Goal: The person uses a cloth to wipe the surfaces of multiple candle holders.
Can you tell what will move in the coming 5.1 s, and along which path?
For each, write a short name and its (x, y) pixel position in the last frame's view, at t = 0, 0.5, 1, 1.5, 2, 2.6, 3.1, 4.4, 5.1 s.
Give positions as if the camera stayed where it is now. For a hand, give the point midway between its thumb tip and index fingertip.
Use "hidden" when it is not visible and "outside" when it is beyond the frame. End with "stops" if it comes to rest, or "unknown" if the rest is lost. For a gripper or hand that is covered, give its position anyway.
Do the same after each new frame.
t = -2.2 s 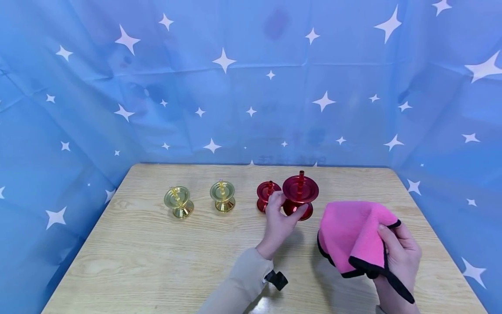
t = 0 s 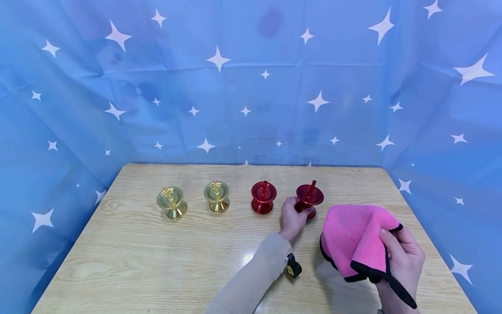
pink cloth with black trim: (358, 240) (358, 242) (354, 241) (350, 242) (347, 241) (342, 239) (343, 239) (344, 239) (338, 238)
left hand: (316, 205) (317, 207) (315, 208) (307, 211) (293, 213) (279, 211) (267, 204) (268, 202) (269, 200)
right hand: (389, 223) (388, 223) (384, 224) (380, 224) (375, 223) (370, 221) (370, 220) (372, 220) (364, 218)

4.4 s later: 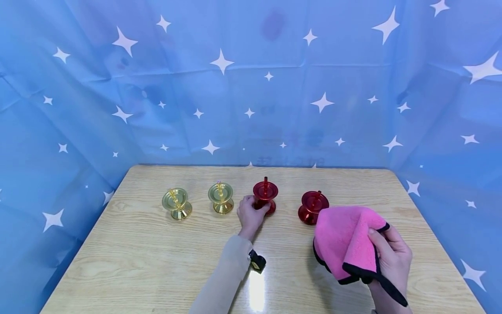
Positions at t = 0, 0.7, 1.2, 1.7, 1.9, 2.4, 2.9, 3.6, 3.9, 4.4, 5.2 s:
red candle holder: (265, 195) (263, 195) (267, 197) (269, 202) (271, 204) (273, 205) (272, 214) (273, 203) stops
pink cloth with black trim: (347, 242) (341, 241) (326, 234) (306, 221) (302, 215) (300, 211) (296, 210) (304, 213) (297, 218) (300, 212) (310, 215)
left hand: (272, 204) (272, 201) (275, 204) (275, 208) (276, 210) (278, 212) (282, 213) (278, 211) (279, 210) (282, 210) (279, 214)
right hand: (377, 223) (368, 221) (348, 213) (328, 196) (323, 187) (312, 188) (305, 198) (318, 197) (306, 203) (312, 197) (318, 185)

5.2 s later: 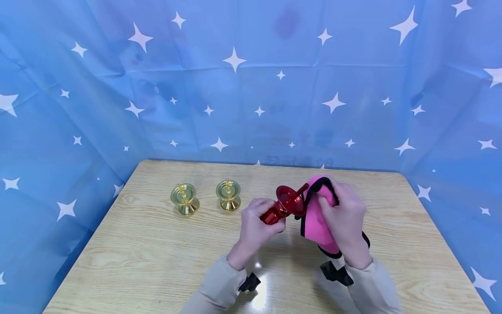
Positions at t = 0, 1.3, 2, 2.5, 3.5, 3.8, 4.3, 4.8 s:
pink cloth with black trim: (319, 215) (309, 226) (314, 223) (313, 226) (311, 229) (308, 238) (302, 235) (317, 231)
right hand: (329, 186) (314, 205) (316, 200) (315, 200) (315, 202) (312, 204) (306, 207) (318, 200)

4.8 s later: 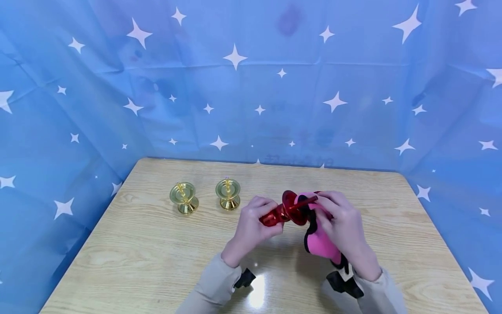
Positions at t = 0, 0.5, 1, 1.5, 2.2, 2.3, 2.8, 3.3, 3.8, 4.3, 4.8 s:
red candle holder: (287, 210) (289, 213) (285, 200) (284, 199) (289, 203) (289, 203) (287, 198) (289, 199) (293, 200) (295, 199) (298, 196)
pink cloth with black trim: (318, 231) (317, 230) (303, 240) (298, 241) (299, 240) (299, 241) (297, 242) (297, 243) (300, 244) (300, 243) (302, 239)
left hand: (287, 216) (292, 219) (290, 210) (289, 207) (293, 212) (292, 210) (290, 205) (291, 206) (295, 209) (294, 210) (289, 209)
right hand: (319, 201) (319, 200) (317, 202) (312, 209) (311, 204) (309, 205) (309, 210) (310, 211) (313, 209) (315, 208) (318, 206)

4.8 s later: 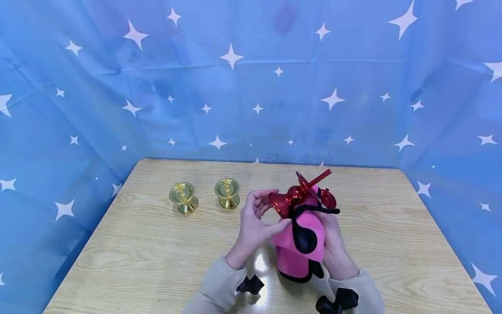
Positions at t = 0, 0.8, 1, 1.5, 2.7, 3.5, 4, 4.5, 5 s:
red candle holder: (296, 194) (285, 185) (284, 187) (283, 184) (278, 179) (279, 179) (271, 186) (269, 187) (265, 187)
pink cloth with black trim: (300, 237) (303, 230) (303, 226) (298, 230) (291, 237) (288, 237) (289, 234) (289, 234) (312, 226)
left hand: (286, 207) (281, 201) (279, 203) (276, 200) (275, 194) (278, 194) (280, 195) (277, 196) (275, 191)
right hand: (316, 204) (310, 200) (309, 198) (300, 201) (306, 202) (306, 203) (308, 202) (309, 202) (333, 197)

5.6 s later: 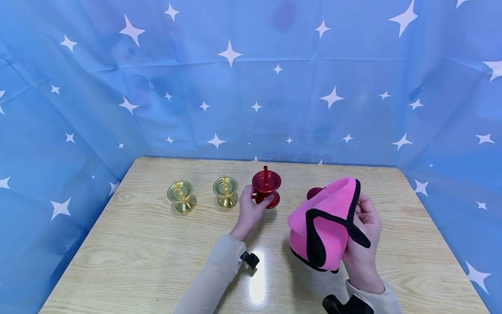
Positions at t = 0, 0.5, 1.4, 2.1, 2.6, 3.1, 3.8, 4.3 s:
red candle holder: (266, 187) (271, 189) (276, 195) stops
left hand: (275, 191) (279, 194) (282, 199) (282, 200) (273, 204) (255, 209) (235, 207) (231, 201)
right hand: (352, 197) (363, 199) (361, 200) (358, 200) (357, 200) (353, 198) (349, 198) (348, 197)

